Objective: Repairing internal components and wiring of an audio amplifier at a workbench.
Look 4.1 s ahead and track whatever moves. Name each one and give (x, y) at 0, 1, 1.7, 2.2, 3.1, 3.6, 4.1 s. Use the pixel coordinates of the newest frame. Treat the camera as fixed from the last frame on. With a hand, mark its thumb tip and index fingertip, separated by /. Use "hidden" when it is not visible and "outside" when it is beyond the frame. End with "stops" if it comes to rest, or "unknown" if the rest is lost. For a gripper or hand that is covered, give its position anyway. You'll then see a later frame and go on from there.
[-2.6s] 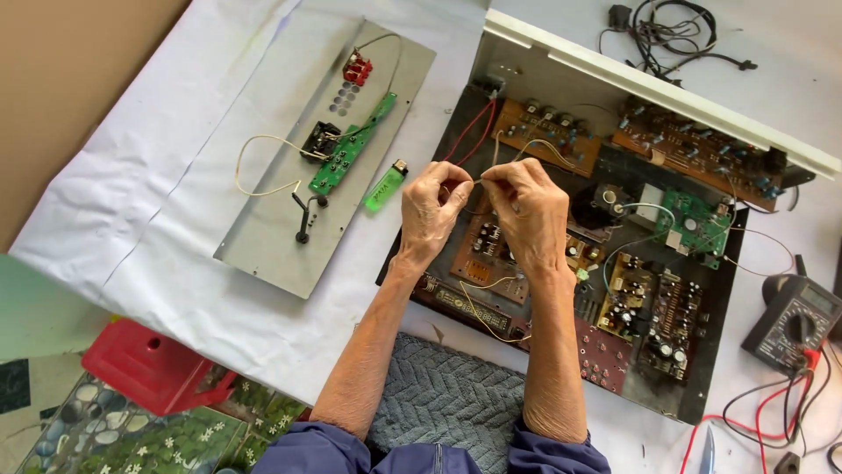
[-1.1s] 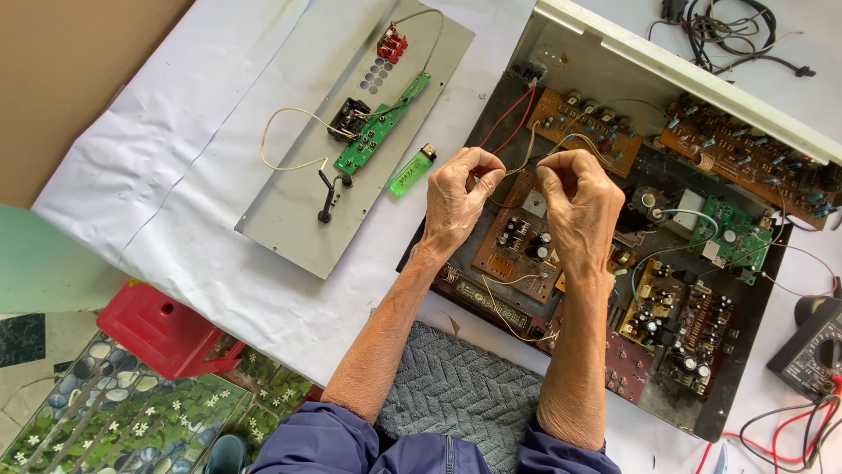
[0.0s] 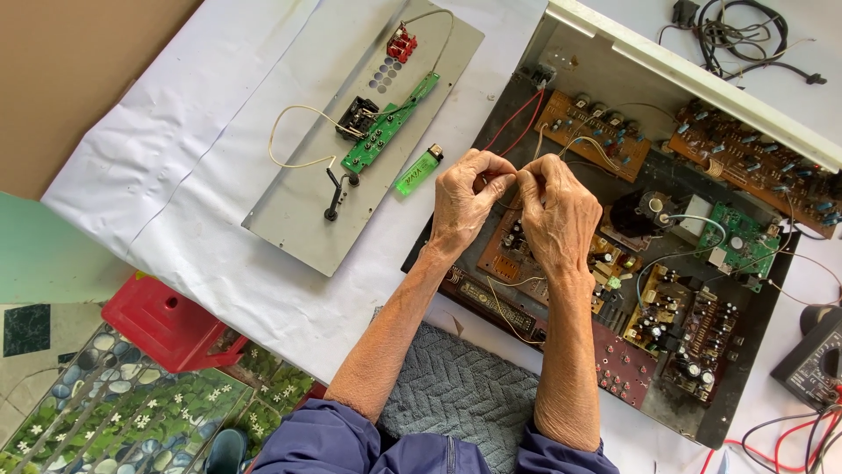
right hand: (520, 167)/(525, 183) (526, 164)/(529, 180) (509, 170)/(513, 169) (528, 167)/(521, 182) (517, 169)/(518, 173) (521, 172)/(523, 180) (537, 160)/(530, 166)

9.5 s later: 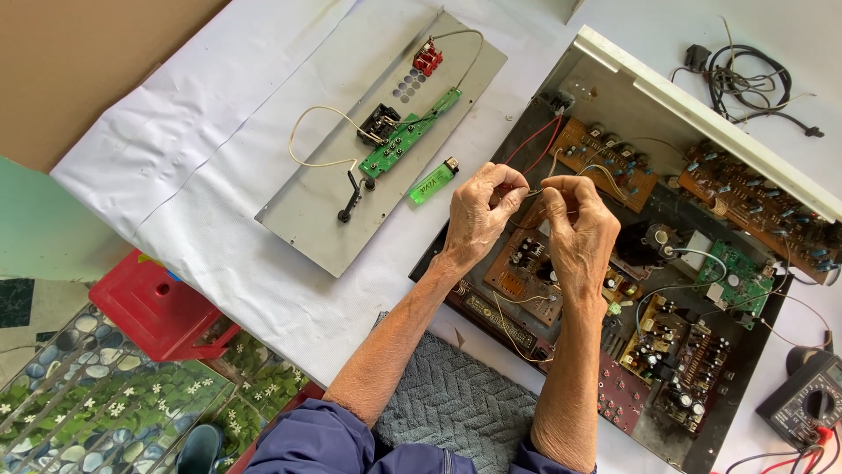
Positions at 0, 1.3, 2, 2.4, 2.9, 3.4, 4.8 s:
right hand: (547, 187)/(546, 189) (541, 186)/(543, 184) (540, 187)/(542, 193) (540, 190)/(539, 199) (537, 188)/(538, 197) (538, 189)/(536, 193) (530, 193)/(535, 180)

